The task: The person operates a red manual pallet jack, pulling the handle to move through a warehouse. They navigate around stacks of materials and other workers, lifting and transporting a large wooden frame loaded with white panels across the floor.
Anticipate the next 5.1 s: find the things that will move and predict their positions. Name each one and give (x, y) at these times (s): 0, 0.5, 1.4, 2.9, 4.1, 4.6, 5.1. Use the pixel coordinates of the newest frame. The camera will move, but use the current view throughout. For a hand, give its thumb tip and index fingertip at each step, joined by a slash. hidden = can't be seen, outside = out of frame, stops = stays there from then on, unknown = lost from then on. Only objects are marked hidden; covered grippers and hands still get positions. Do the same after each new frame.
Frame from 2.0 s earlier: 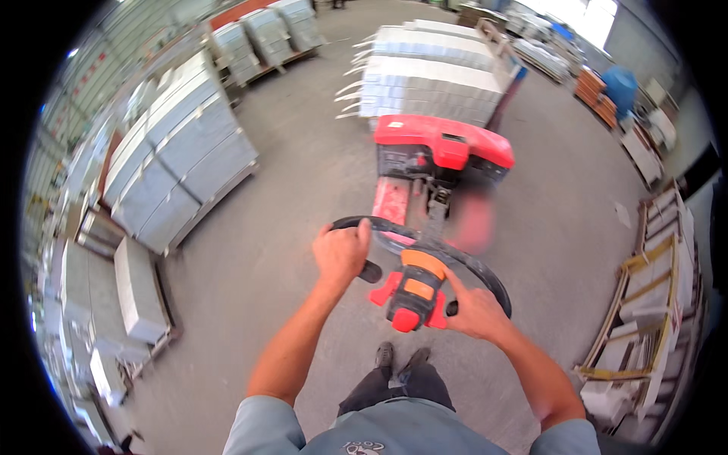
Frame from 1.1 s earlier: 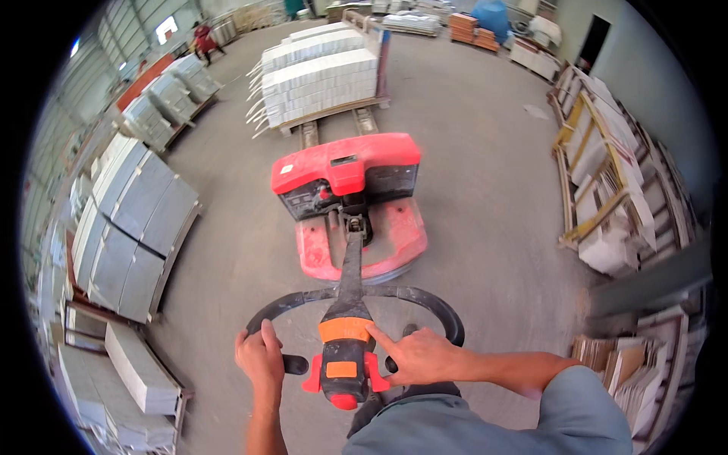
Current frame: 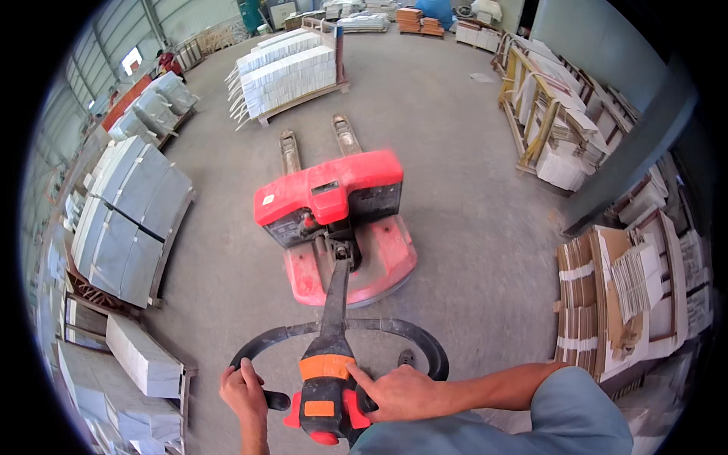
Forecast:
red pallet jack: (337, 231) (305, 402) outside outside (233, 307) (201, 230) (163, 213)
left hand: (240, 359)/(257, 384) outside outside outside (302, 385)/(285, 382) (226, 268)/(224, 277) (148, 255)/(153, 262)
right hand: (368, 417)/(354, 362) outside outside outside (321, 316)/(336, 304) (243, 209)/(261, 205) (169, 211)/(188, 209)

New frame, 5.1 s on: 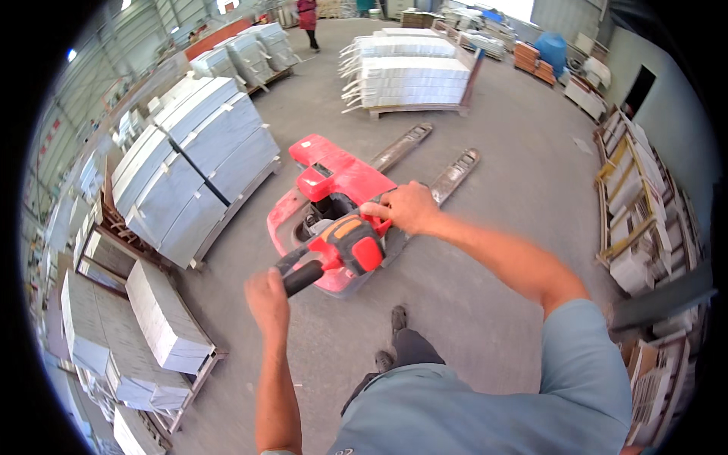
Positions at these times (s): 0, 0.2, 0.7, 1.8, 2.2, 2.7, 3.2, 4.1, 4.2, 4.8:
red pallet jack: (336, 205) (323, 173) (311, 130) (296, 97) (297, 82) (290, 70) (309, 67) (307, 62) (313, 59) (337, 54)
left hand: (273, 273)/(276, 283) (221, 247)/(218, 247) (181, 182)/(186, 182) (187, 122)/(192, 122) (209, 96)/(212, 102) (223, 77)/(225, 80) (235, 65)/(238, 67) (277, 48)/(279, 50) (285, 42)/(287, 45) (308, 33)/(311, 36)
right hand: (363, 212)/(390, 217) (310, 200)/(341, 208) (243, 137)/(258, 162) (219, 100)/(225, 119) (223, 87)/(235, 99) (232, 70)/(230, 85) (239, 63)/(236, 76) (262, 51)/(257, 62) (271, 47)/(265, 57) (291, 35)/(284, 44)

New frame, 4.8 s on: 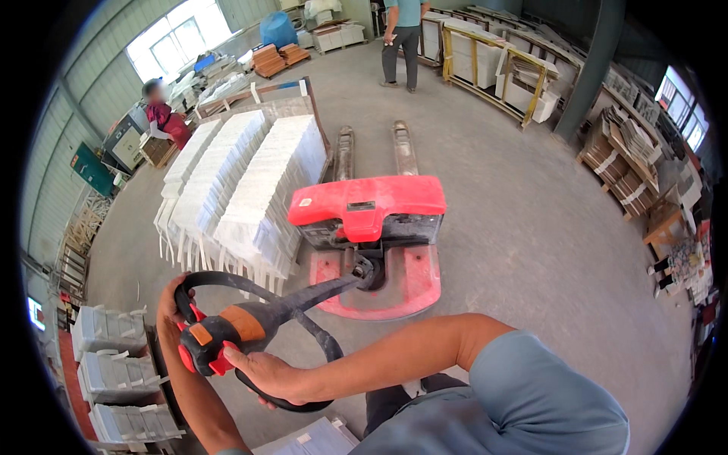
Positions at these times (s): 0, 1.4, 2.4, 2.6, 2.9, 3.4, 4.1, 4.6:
red pallet jack: (366, 242) (455, 119) (515, 66) (532, 66) (539, 63) (529, 47) (524, 36) (499, 24)
left hand: (182, 275)/(190, 274) (349, 86)/(351, 92) (493, 60)/(491, 68) (515, 61)/(512, 68) (532, 60)/(528, 67) (532, 49)/(529, 56) (526, 39)/(525, 44) (509, 29)/(509, 33)
right hand: (227, 343)/(247, 379) (400, 102)/(389, 129) (550, 80)/(555, 95) (564, 81)/(568, 93) (571, 76)/(573, 85) (562, 57)/(566, 67) (546, 43)/(548, 49) (521, 30)/(523, 34)

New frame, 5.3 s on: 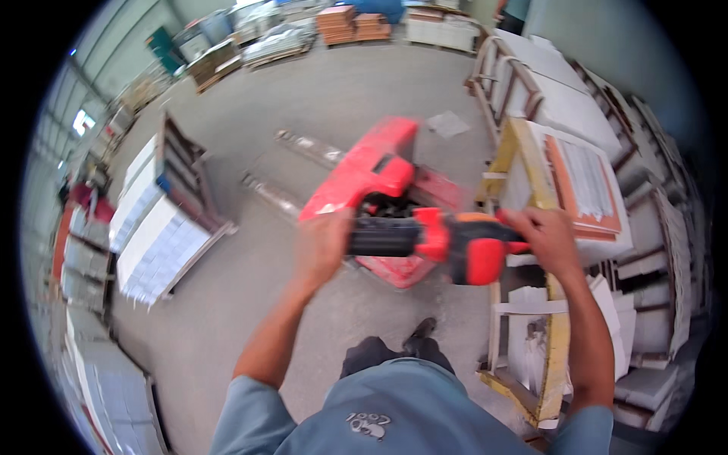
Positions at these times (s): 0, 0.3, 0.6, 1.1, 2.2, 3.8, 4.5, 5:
red pallet jack: (375, 196) (445, 111) (436, 68) (373, 46) outside outside outside outside
left hand: (345, 216)/(340, 232) (349, 122)/(348, 143) (356, 74)/(357, 93) (353, 45)/(351, 60) outside/(376, 8) outside outside outside
right hand: (506, 212)/(516, 229) (481, 137)/(500, 152) (460, 84)/(478, 100) (438, 44)/(449, 55) outside/(438, 5) outside outside outside

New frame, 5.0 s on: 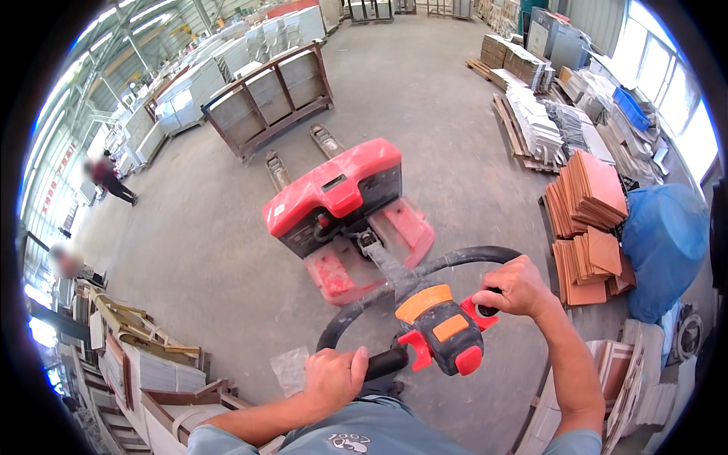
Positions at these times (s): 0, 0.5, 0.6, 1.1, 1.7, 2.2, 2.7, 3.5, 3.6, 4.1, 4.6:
red pallet jack: (350, 222) (335, 228) (329, 209) (323, 172) (287, 132) (278, 102) (281, 84) (260, 76) (260, 75) (271, 74) (276, 76)
frame rack loaded with white panels: (270, 100) (270, 100) (270, 100) (270, 100) (270, 100) (270, 100) (270, 100) (270, 100) (270, 100) (261, 54) (266, 53)
left hand: (364, 353)/(354, 370) (351, 360)/(347, 376) (326, 340)/(326, 359) (256, 264)/(268, 283) (263, 180)/(267, 199) (252, 139)/(256, 154) (247, 118)/(249, 132) (244, 107)/(246, 117) (244, 106)/(246, 116) (248, 105)/(250, 116) (251, 106)/(254, 117)
right hand: (472, 301)/(493, 295) (460, 299)/(479, 291) (444, 282)/(465, 278) (373, 219)/(391, 221) (347, 144)/(360, 148) (315, 105)/(330, 112) (307, 92)/(299, 93) (291, 82)/(289, 84) (292, 82)/(288, 84) (297, 81)/(289, 84) (302, 82)/(292, 84)

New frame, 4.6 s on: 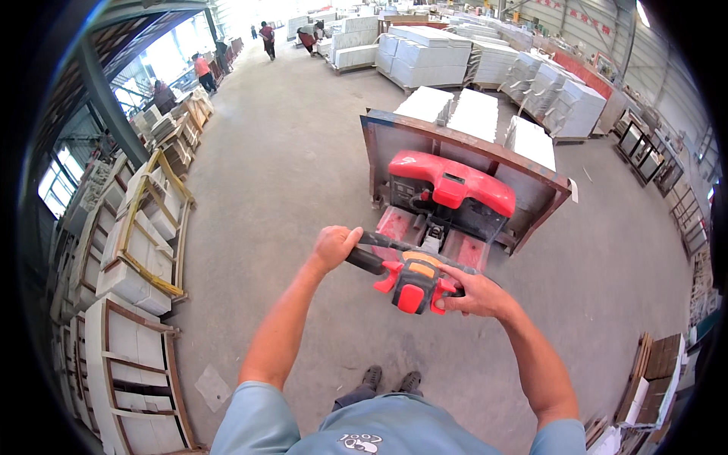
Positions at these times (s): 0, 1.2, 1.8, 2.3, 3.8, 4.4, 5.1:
red pallet jack: (441, 216) (485, 189) (482, 192) (484, 191) (410, 243) (396, 205) (456, 161)
frame rack loaded with white panels: (469, 148) (508, 137) (505, 139) (508, 137) (427, 180) (404, 144) (472, 107)
left hand: (359, 229)/(352, 244) (379, 215)/(367, 233) (381, 214)/(367, 234) (380, 213)/(367, 234) (361, 245)/(352, 264) (352, 231)/(343, 251) (366, 216)/(358, 237)
right hand: (443, 307)/(442, 265) (459, 289)/(462, 251) (458, 289)/(460, 251) (457, 288)/(461, 249) (435, 334)/(443, 288) (433, 314)/(435, 268) (466, 287)/(474, 275)

